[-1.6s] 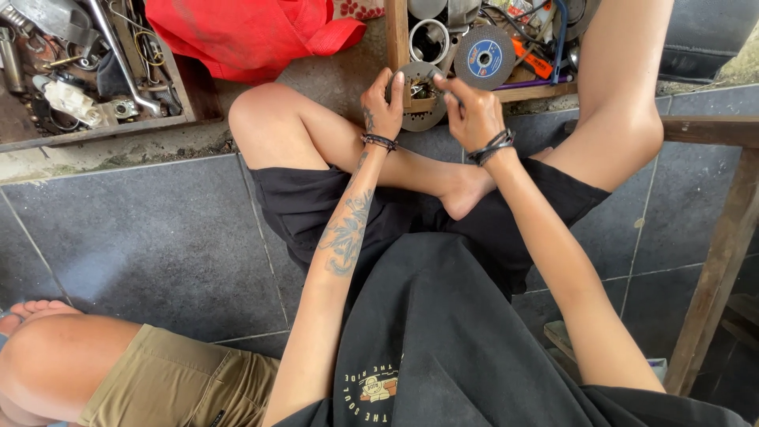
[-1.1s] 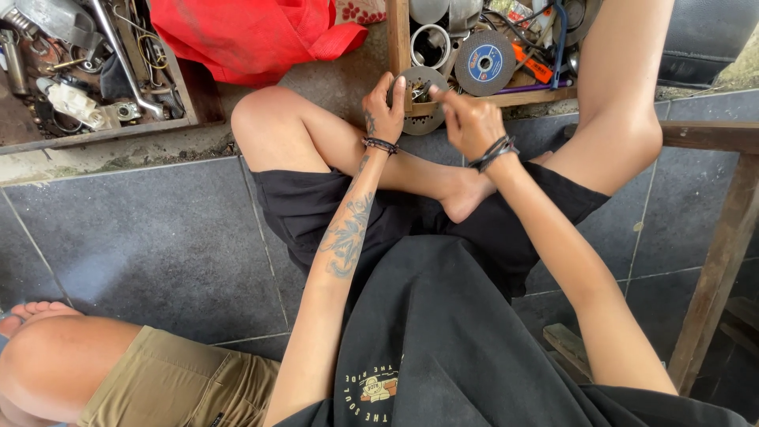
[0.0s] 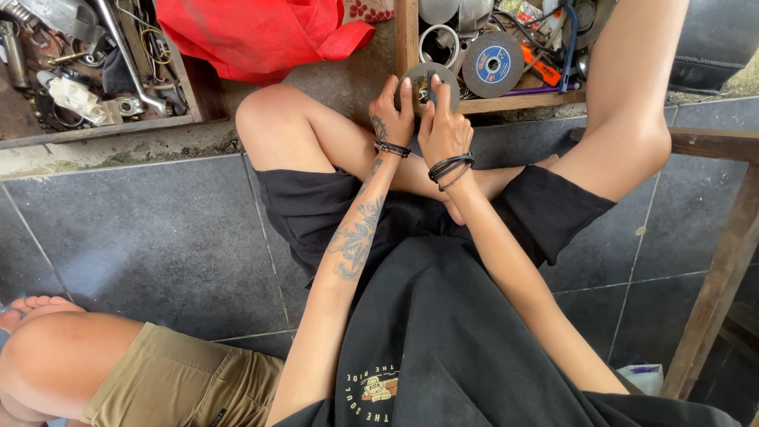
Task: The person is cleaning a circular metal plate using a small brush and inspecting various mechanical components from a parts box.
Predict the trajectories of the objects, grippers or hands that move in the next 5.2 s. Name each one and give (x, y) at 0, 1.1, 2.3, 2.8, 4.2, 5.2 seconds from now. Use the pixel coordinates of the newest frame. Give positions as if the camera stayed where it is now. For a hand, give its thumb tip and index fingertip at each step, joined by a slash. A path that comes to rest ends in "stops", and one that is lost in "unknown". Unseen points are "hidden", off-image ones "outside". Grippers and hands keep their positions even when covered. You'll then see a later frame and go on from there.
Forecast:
small black-handled wire brush: (432, 97) (424, 90) (455, 73) (453, 95) (460, 113) (444, 74)
right hand: (435, 101)/(443, 72) (425, 93)/(427, 71) (456, 77)/(455, 56) (456, 102)/(457, 76) (459, 113)/(460, 86) (454, 73)/(438, 62)

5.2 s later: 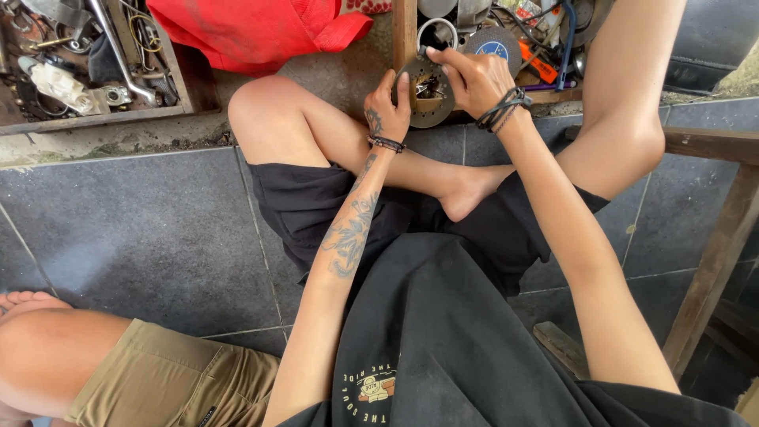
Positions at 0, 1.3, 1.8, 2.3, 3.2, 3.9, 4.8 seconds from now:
round metal plate with slotted center hole: (426, 91) (423, 89) (430, 87) (422, 81) (412, 94) stops
small black-handled wire brush: (441, 65) (454, 126) (498, 138) (510, 137) (437, 105) (431, 69) (437, 110)
left hand: (405, 74)/(400, 88) (403, 73)/(395, 92) (433, 63)/(451, 44) (426, 67)/(424, 50) (394, 73)/(392, 90) (393, 72)/(391, 92) (390, 71)/(387, 98)
right hand: (451, 64)/(435, 52) (456, 131)/(444, 113) (500, 149)/(508, 126) (510, 150)/(516, 129) (445, 113)/(441, 84) (437, 79)/(433, 51) (439, 116)/(436, 91)

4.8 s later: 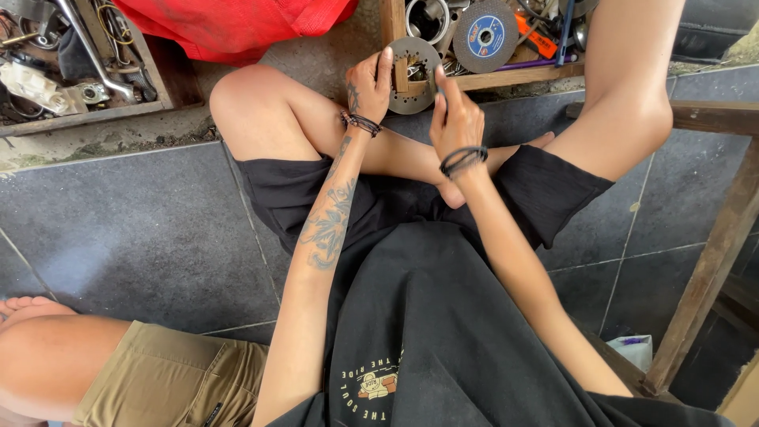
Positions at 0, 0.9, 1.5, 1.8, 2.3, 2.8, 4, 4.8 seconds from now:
round metal plate with slotted center hole: (409, 75) (409, 73) (409, 72) (409, 53) (394, 49) (403, 68) (407, 64) (416, 55)
small black-handled wire brush: (440, 90) (422, 41) (433, 111) (440, 111) (442, 91) (442, 90) (454, 112) (465, 52)
left hand: (389, 50)/(386, 79) (390, 47)/(385, 73) (380, 44)/(381, 83) (390, 49)/(392, 66) (406, 81)/(385, 76) (398, 70)/(372, 75) (387, 55)/(388, 84) (395, 37)/(389, 86)
right hand: (442, 97)/(438, 70) (431, 47)/(421, 20) (435, 117)/(424, 95) (450, 127)/(451, 98) (450, 106)/(453, 78) (450, 97)/(452, 85) (450, 105)/(453, 98) (463, 70)/(466, 62)

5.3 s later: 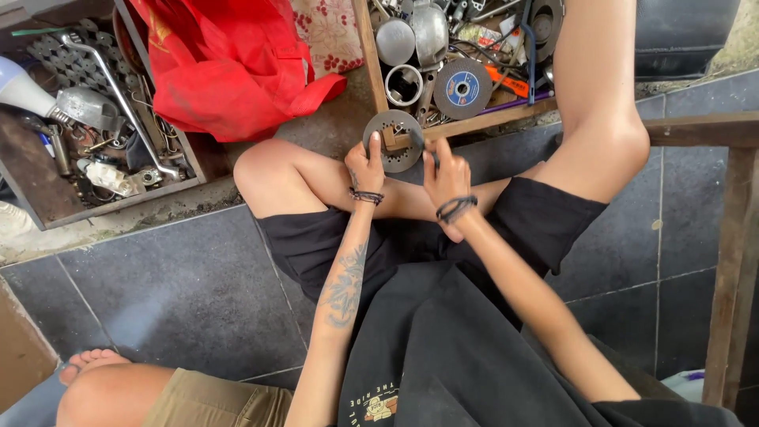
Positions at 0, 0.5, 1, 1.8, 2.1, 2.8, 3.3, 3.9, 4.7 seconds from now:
round metal plate with slotted center hole: (394, 140) (389, 137) (384, 132) (382, 132) (382, 133) (382, 128) (379, 128) (377, 130) (390, 125)
small black-handled wire brush: (427, 147) (418, 139) (409, 157) (403, 173) (401, 141) (408, 142) (388, 115) (395, 107) (382, 95)
left hand: (371, 131)/(375, 163) (367, 130)/(372, 162) (362, 128)/(370, 158) (362, 133)/(370, 162) (362, 132)/(370, 161) (365, 134)/(371, 155) (365, 135)/(371, 146) (376, 145)/(373, 141) (382, 131)/(364, 111)
right hand: (426, 155)/(427, 148) (425, 147)/(415, 128) (411, 157)/(406, 134) (408, 170)/(402, 148) (404, 145)/(396, 123) (412, 148)/(407, 123) (396, 120)/(386, 97) (399, 112)/(392, 93) (384, 107)/(379, 88)

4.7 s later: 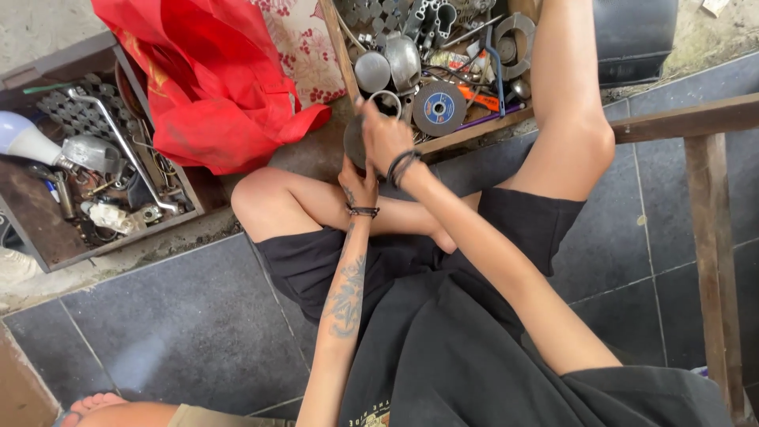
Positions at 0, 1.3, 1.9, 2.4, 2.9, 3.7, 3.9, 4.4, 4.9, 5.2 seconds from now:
round metal plate with slotted center hole: (372, 144) (369, 137) (366, 141) (368, 141) (368, 145) (363, 140) (369, 137) (346, 141) (374, 157) (370, 158)
small black-handled wire brush: (362, 116) (353, 138) (339, 149) (357, 117) (369, 125) (392, 141) (411, 144) (410, 143) (397, 142) (399, 161)
left hand: (365, 149)/(348, 133) (368, 149)/(363, 154) (366, 145)/(358, 137) (367, 154)/(356, 146) (365, 154)/(356, 148) (352, 150)/(357, 148) (357, 151)/(365, 147) (343, 136)/(344, 127) (357, 154)/(351, 146) (357, 154)/(358, 158)
right hand: (364, 127)/(359, 110) (361, 139)/(352, 124) (347, 148)/(341, 134) (362, 124)/(354, 111) (371, 127)/(366, 112) (403, 150)/(396, 127) (416, 155)/(422, 130) (400, 151)/(412, 124) (402, 148)/(398, 133) (403, 162)/(390, 147)

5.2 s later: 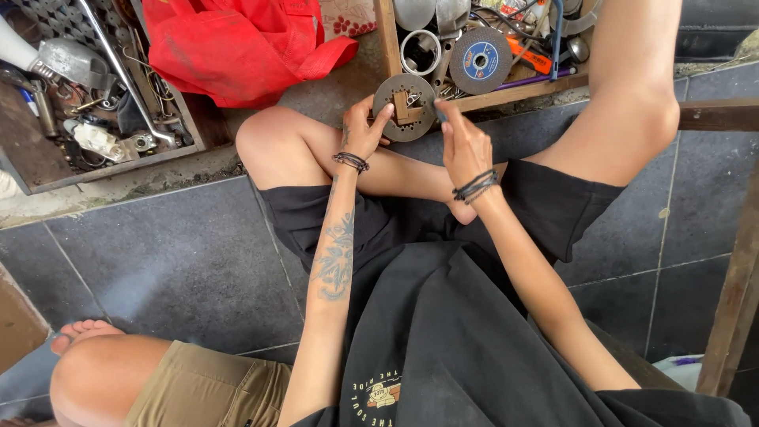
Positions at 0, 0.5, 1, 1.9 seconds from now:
right hand: (447, 119)/(434, 98) (437, 118)/(424, 95) (438, 121)/(426, 99) (461, 133)/(449, 112)

